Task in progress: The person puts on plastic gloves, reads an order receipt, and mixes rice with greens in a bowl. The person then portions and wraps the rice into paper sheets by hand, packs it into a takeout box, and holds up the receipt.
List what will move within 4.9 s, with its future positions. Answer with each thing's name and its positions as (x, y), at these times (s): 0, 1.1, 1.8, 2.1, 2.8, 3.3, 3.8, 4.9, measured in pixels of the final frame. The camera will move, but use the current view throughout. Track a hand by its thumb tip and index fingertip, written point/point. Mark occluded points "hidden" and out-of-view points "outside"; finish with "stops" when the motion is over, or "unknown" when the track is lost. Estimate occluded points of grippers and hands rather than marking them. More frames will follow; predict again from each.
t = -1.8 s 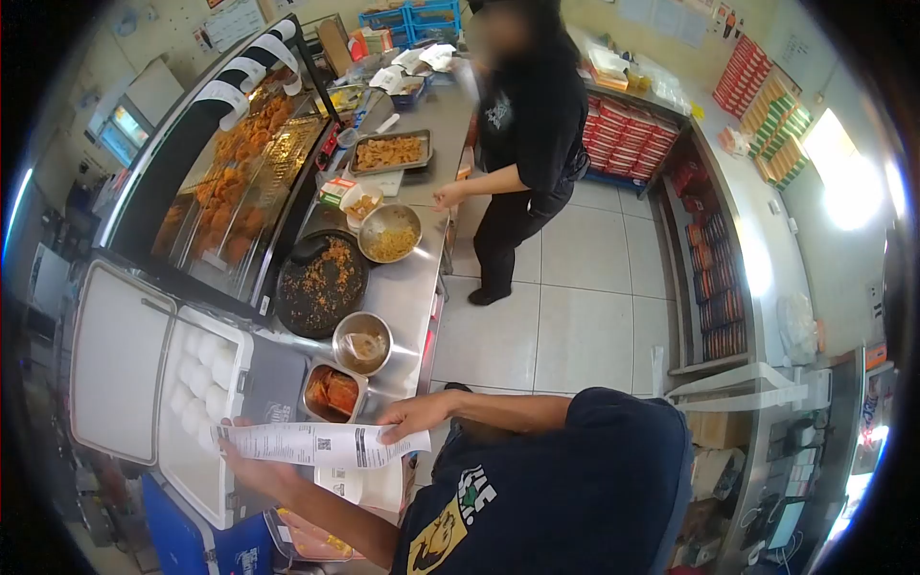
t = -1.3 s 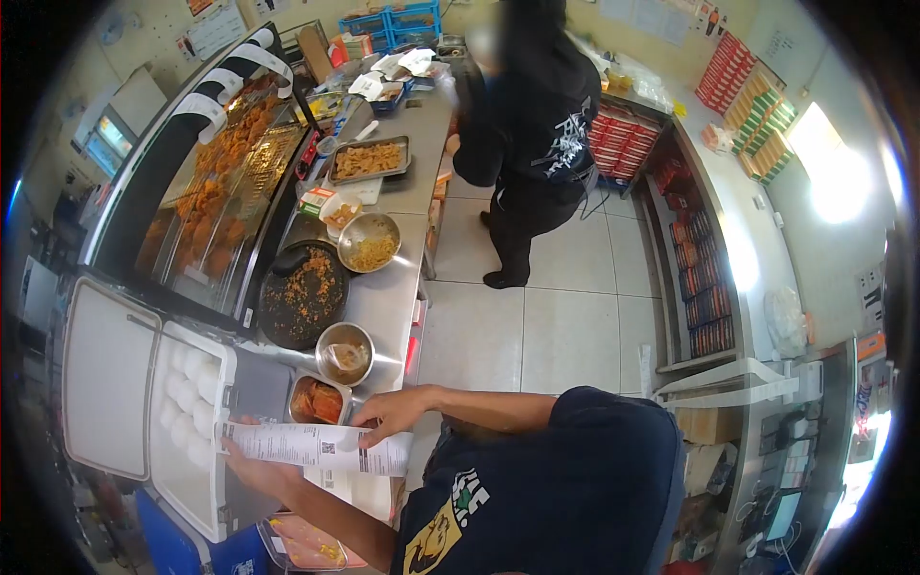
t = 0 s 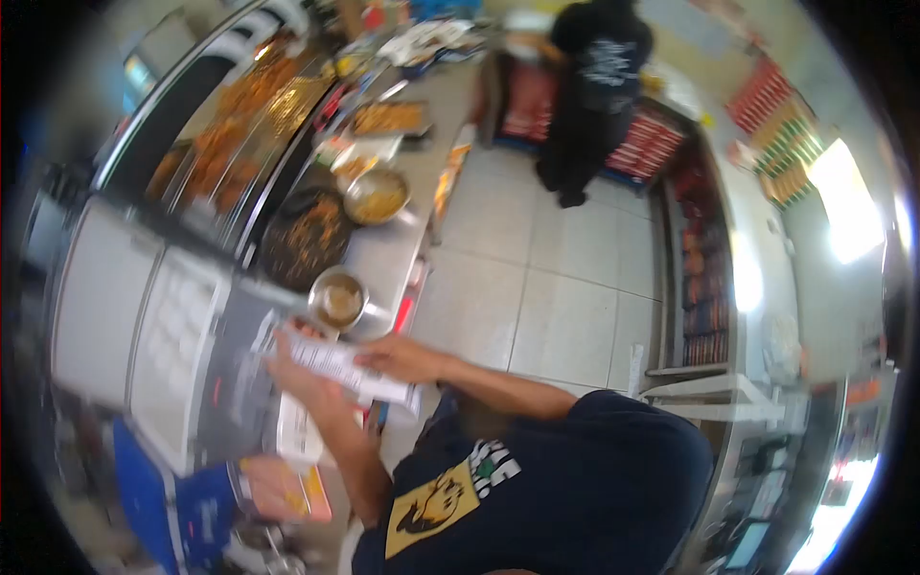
long white order receipt: (339, 365) (349, 189) (328, 170) (333, 168) (332, 170) (316, 138) (196, 171) (158, 181)
left hand: (279, 328)/(284, 324) (207, 98)/(208, 34) (190, 94)/(207, 85) (185, 100)/(205, 90) (180, 114)/(201, 96) (190, 140)/(201, 130) (165, 154)/(166, 156) (117, 160)/(111, 163)
right hand: (359, 360)/(359, 361) (364, 183)/(363, 200) (342, 158)/(338, 172) (346, 158)/(343, 173) (345, 161)/(343, 176) (316, 138)/(311, 139) (208, 169)/(204, 174) (172, 174)/(172, 181)

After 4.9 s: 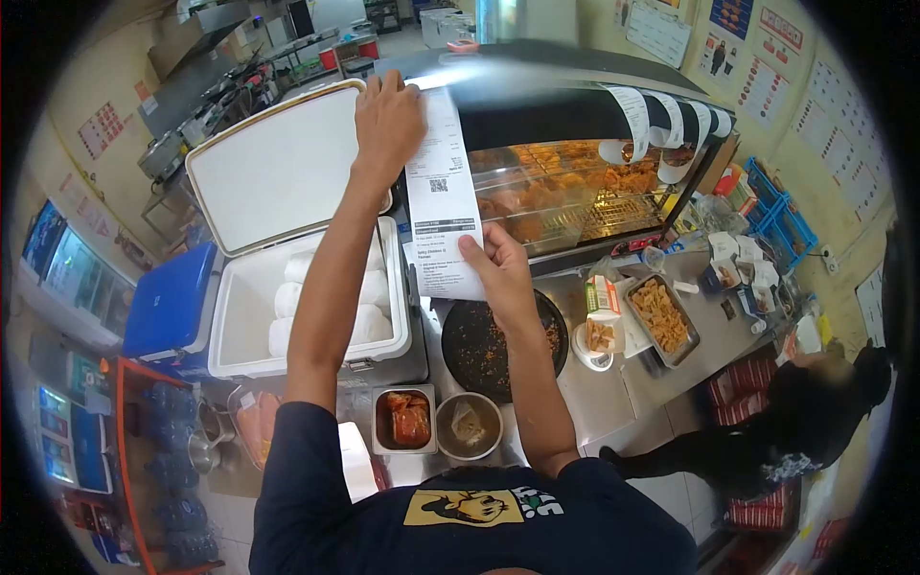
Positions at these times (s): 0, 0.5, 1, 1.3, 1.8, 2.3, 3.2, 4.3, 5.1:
long white order receipt: (444, 194) (440, 187) (443, 160) (440, 151) (441, 154) (441, 154) hidden hidden hidden
left hand: (421, 100)/(413, 92) (423, 86)/(412, 84) (423, 90)/(414, 88) (424, 91)/(416, 88) (405, 90)/(396, 88) (189, 382)/(196, 390) (151, 525)/(152, 533) (159, 287)/(163, 291) (238, 165)/(238, 167)
right hand: (466, 236)/(458, 237) (469, 253)/(469, 255) (479, 258)/(487, 249) (502, 262)/(508, 254) (503, 277)/(508, 270) (422, 362)/(416, 358) (144, 515)/(149, 513) (145, 289)/(150, 291) (216, 169)/(219, 172)

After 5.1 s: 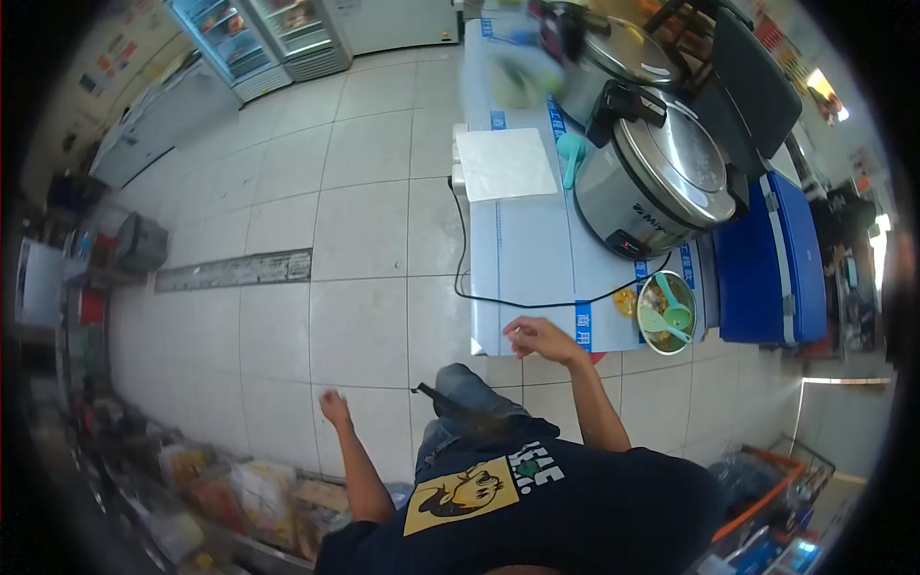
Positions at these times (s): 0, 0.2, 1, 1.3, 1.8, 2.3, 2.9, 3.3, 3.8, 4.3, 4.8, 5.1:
small mixing spoon: hidden hidden hidden (512, 70) (523, 71) (523, 70) (525, 79) (524, 77) (522, 75) (524, 79) stops
left hand: (332, 389)/(333, 389) (325, 250)/(321, 249) (481, 50)/(483, 59) (509, 67)/(509, 70) (510, 62)/(514, 63) (504, 73)/(522, 70) (525, 67)/(540, 67) (507, 73)/(513, 73) (514, 69)/(521, 71) (512, 72)/(531, 76) (507, 77)/(515, 79) (517, 71)/(529, 73)
right hand: (513, 335)/(508, 334) (497, 244)/(497, 246) (504, 76)/(510, 80) (518, 69)/(523, 76) (524, 69)/(527, 76) (525, 68)/(523, 75) (529, 78)/(526, 85) (514, 73)/(512, 80) (516, 72)/(513, 78) (513, 73)/(511, 77) (527, 81)/(525, 87) (525, 86)/(523, 91)

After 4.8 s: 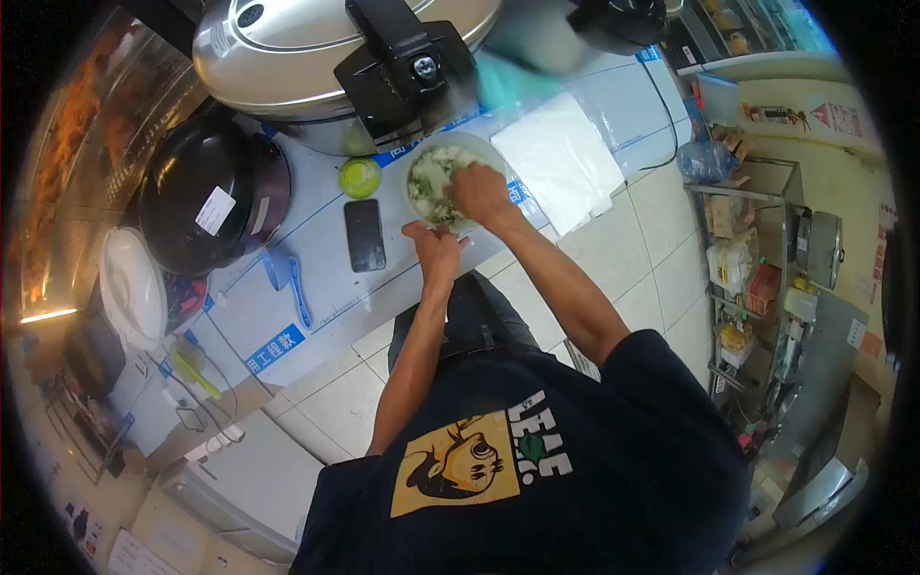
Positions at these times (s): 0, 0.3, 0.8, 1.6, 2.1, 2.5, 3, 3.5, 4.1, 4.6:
translucent bowl of rice and greens: (451, 180) (447, 175) (451, 176) (460, 167) (486, 166) (476, 164) (476, 165) (477, 164) (465, 161) (464, 164)
small mixing spoon: (464, 181) (463, 180) (476, 183) (460, 201) (465, 192) (470, 185) (475, 175) (469, 181) (461, 189) (485, 168)
left hand: (442, 224)/(424, 212) (429, 211)/(408, 193) (443, 214)/(420, 205) (463, 208)/(437, 209) (439, 189)/(420, 171) (448, 191)/(426, 157) (448, 193)/(426, 162) (445, 195)/(423, 168) (439, 189)/(415, 164) (447, 192)/(414, 167)
right hand: (454, 180)/(464, 179) (469, 178)/(481, 177) (474, 179)/(484, 174) (467, 195)/(482, 189) (471, 179)/(482, 175) (476, 177)/(479, 180) (491, 167)/(496, 167) (469, 195)/(477, 189) (480, 197)/(486, 193) (494, 162)/(501, 157)

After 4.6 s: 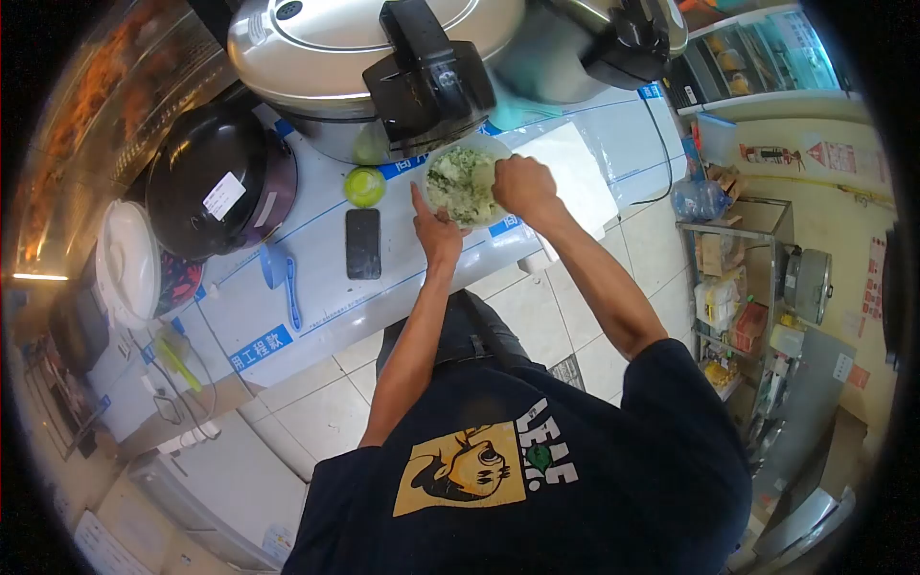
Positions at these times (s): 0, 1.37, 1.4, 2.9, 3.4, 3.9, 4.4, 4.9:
large round steel rice cooker lid: hidden hidden hidden (817, 289) (822, 288) (824, 294) (818, 290) (846, 295)
left hand: (448, 207)/(419, 181) (458, 256)/(447, 252) (465, 267)/(460, 268) (796, 248)/(796, 247) (795, 247)/(798, 247) (793, 223)/(796, 219) (781, 224)/(784, 218) (776, 254)/(779, 249)
right hand: (497, 182)/(504, 178) (549, 224)/(556, 205) (582, 236)/(587, 219) (830, 289)/(826, 293) (833, 290)/(833, 292) (835, 294)/(833, 296) (829, 291)/(827, 293) (858, 296)/(860, 291)

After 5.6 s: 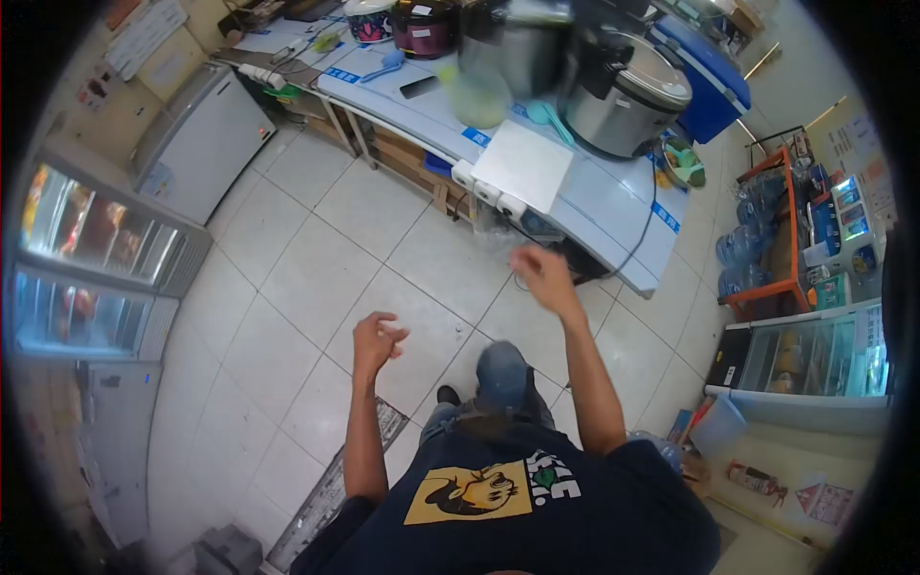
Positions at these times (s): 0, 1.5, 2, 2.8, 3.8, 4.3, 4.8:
translucent bowl of rice and greens: (479, 98) (480, 52) (484, 56) (487, 60) (482, 56) (476, 50) (488, 52)
left hand: (408, 321)/(399, 328) (465, 81)/(475, 78) (467, 85)/(475, 83) (468, 93)/(482, 84) (457, 90)/(467, 83) (454, 80)/(460, 74) (458, 81)/(462, 75)
right hand: (517, 264)/(519, 256) (480, 86)/(480, 91) (489, 87)/(494, 93) (486, 97)/(489, 103) (471, 90)/(473, 94) (463, 88)/(464, 93) (494, 94)/(495, 97)

